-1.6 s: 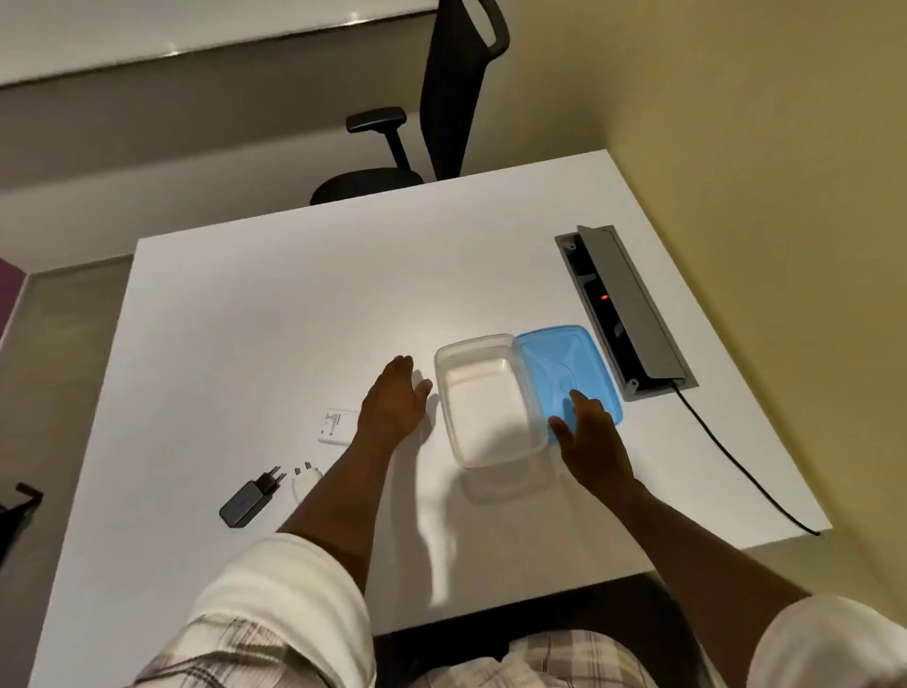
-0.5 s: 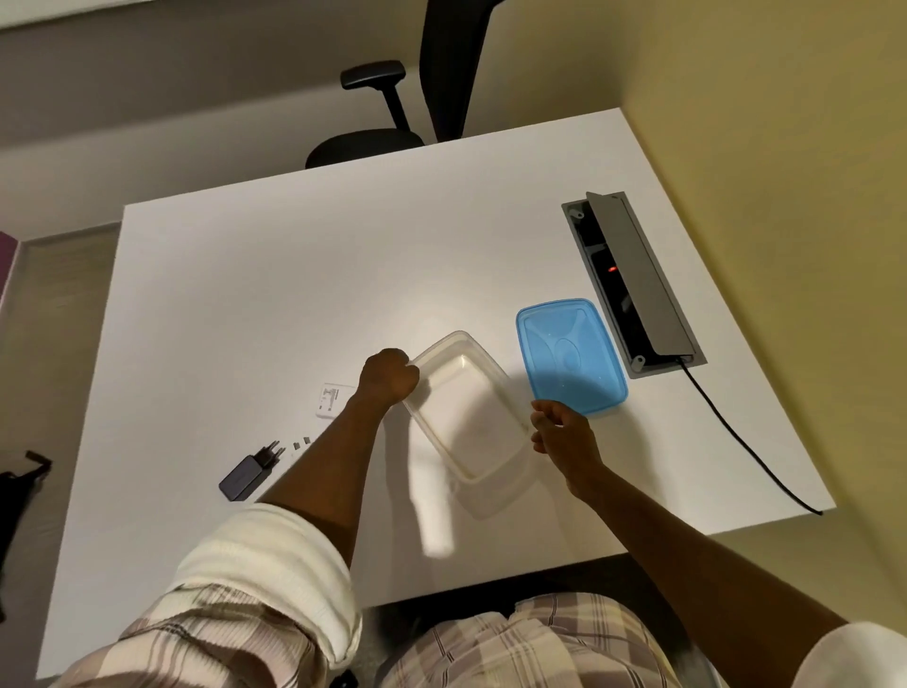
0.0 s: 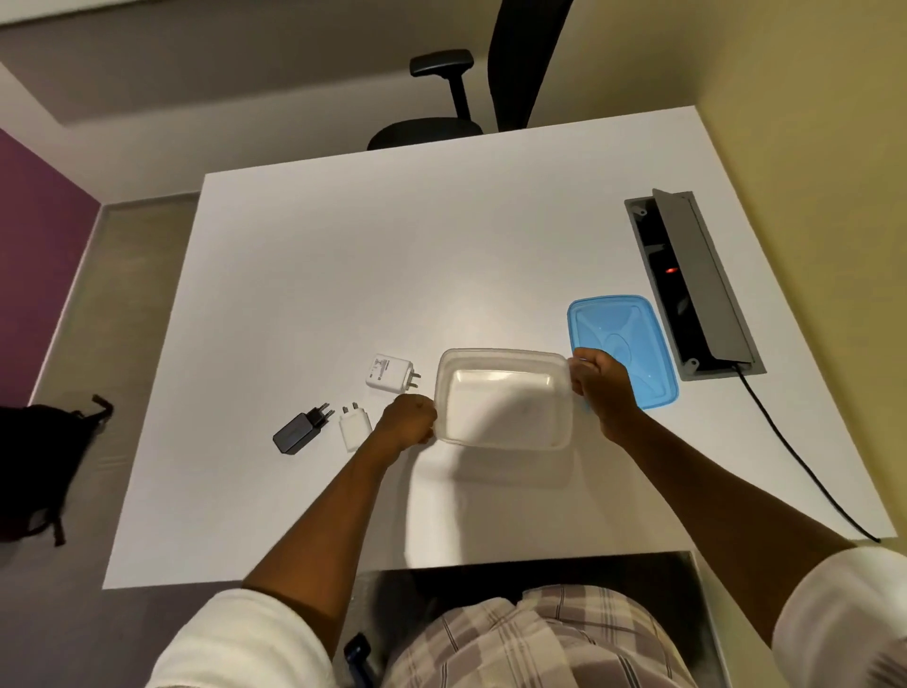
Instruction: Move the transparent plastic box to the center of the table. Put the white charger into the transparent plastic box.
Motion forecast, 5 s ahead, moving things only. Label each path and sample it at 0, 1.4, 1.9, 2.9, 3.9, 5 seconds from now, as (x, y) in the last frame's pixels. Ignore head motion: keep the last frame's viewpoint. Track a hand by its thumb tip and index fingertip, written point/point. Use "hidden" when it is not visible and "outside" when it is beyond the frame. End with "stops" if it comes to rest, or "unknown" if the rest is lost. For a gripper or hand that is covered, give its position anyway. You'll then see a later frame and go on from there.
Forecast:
small white charger: (354, 427) (354, 427) (349, 431) (449, 399) (458, 407) hidden
large white charger: (391, 374) (391, 374) (391, 374) (391, 374) (391, 374) (371, 379)
left hand: (426, 420)/(431, 422) (326, 490)/(314, 462) (348, 491)/(313, 467) stops
right hand: (574, 371)/(577, 381) (354, 443)/(356, 406) (364, 449)/(353, 405) (460, 430)/(455, 378) (464, 433)/(462, 393) (390, 389)/(375, 367)

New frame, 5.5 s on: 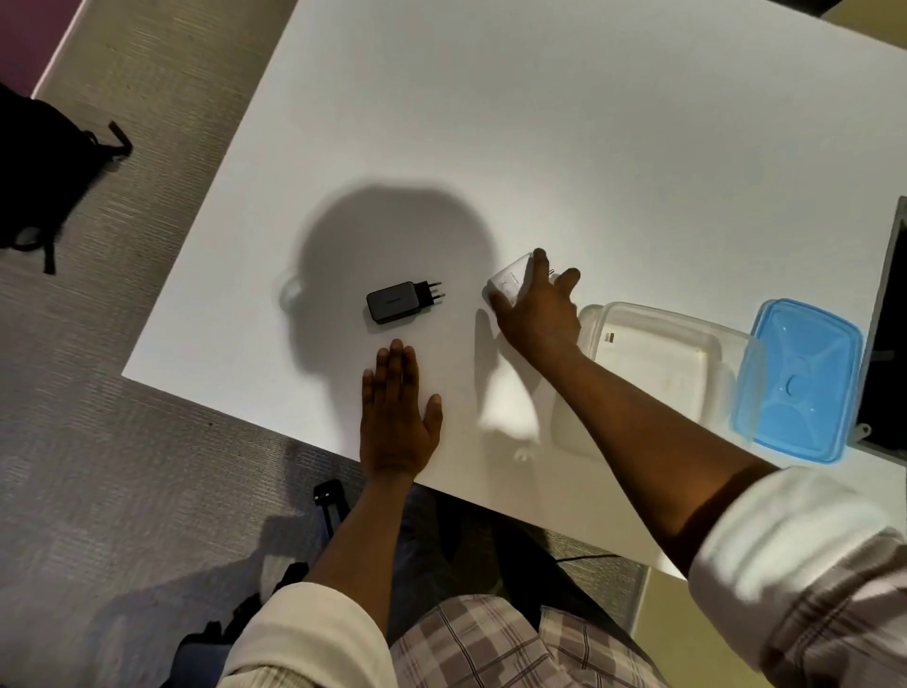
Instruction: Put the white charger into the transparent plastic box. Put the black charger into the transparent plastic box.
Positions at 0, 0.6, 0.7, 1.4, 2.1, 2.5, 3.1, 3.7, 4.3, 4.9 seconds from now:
large white charger: (514, 281) (513, 280) (519, 283) (512, 293) (638, 345) (653, 373) (637, 370) stops
black charger: (398, 301) (398, 301) (398, 301) (398, 301) (398, 301) (398, 301) (398, 301) (398, 301) (404, 303) (458, 290)
right hand: (493, 291)/(534, 259) (505, 311)/(502, 258) (509, 311)/(509, 257) (495, 320)/(504, 273) (611, 370)/(655, 315) (626, 398)/(663, 353) (613, 397)/(644, 350) (478, 332)/(474, 296) (429, 307)/(401, 282) (436, 313)/(471, 264)

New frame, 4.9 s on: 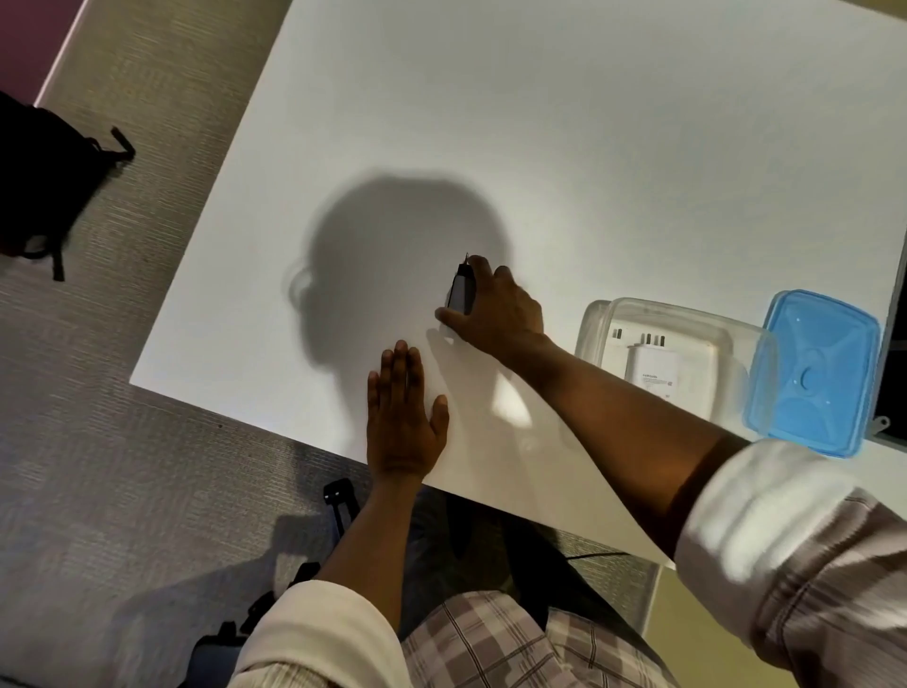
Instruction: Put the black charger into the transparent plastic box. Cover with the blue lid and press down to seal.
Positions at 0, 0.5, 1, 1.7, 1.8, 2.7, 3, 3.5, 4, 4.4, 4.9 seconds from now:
blue plastic lid: (812, 374) (812, 374) (812, 374) (812, 374) (812, 374) (812, 374) (812, 374) (812, 374) (812, 374) (815, 381) (837, 367)
black charger: (462, 289) (478, 303) (630, 323) (698, 376) (691, 377) (687, 387) stops
left hand: (437, 397)/(406, 353) (436, 397)/(406, 354) (437, 398)/(407, 353) (435, 397)/(406, 351) (435, 398)/(406, 351) (440, 399)/(412, 353) (482, 378)/(459, 327) (652, 336)/(648, 269) (817, 320)/(806, 275) (835, 330)/(800, 311) (878, 301)/(825, 289)
right hand: (440, 313)/(475, 263) (476, 324)/(487, 284) (613, 349)/(641, 291) (682, 400)/(712, 357) (676, 402)/(706, 357) (711, 387)/(732, 357) (774, 400)/(808, 364) (870, 417)/(906, 402) (863, 465)/(867, 467) (864, 468)/(852, 462) (894, 450)/(873, 441)

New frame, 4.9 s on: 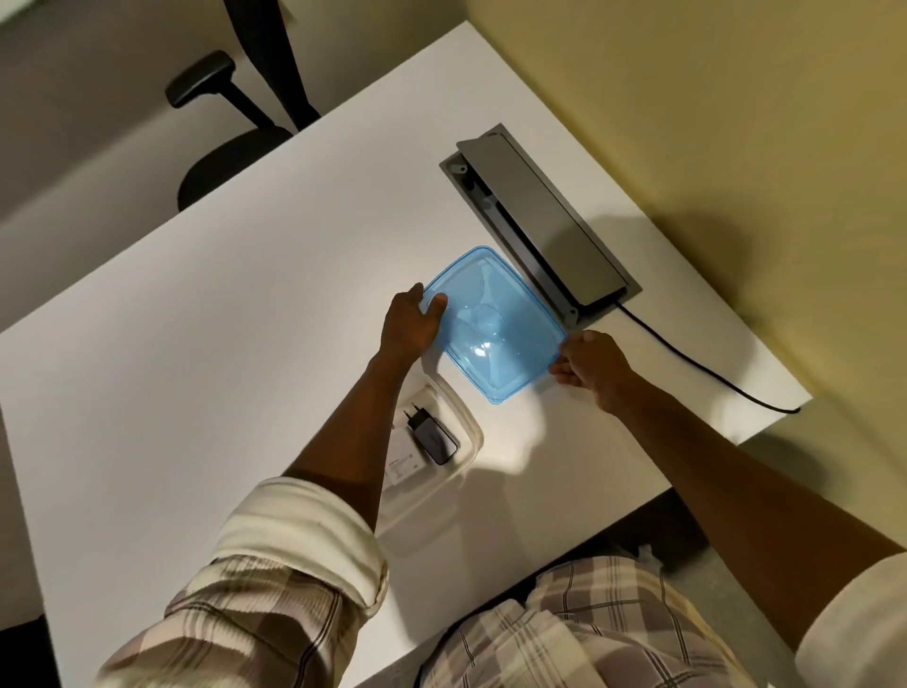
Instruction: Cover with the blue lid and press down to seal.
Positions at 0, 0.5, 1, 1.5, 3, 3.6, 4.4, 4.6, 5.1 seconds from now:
blue plastic lid: (495, 323) (418, 303) (372, 368) (375, 430) (393, 450) stops
left hand: (438, 294)/(425, 303) (320, 313)/(337, 316) (260, 398)/(281, 396) (285, 446)/(273, 433) (346, 476)/(305, 462) (349, 473)/(309, 464) (365, 486)/(322, 457) (371, 486)/(325, 455) (381, 467)/(331, 437)
right hand: (560, 348)/(557, 346) (501, 299)/(495, 305) (456, 352)/(456, 368) (449, 429)/(445, 412) (453, 446)/(443, 418) (444, 442)/(445, 399) (442, 444)/(447, 425) (441, 448)/(447, 420) (396, 441)/(390, 385)

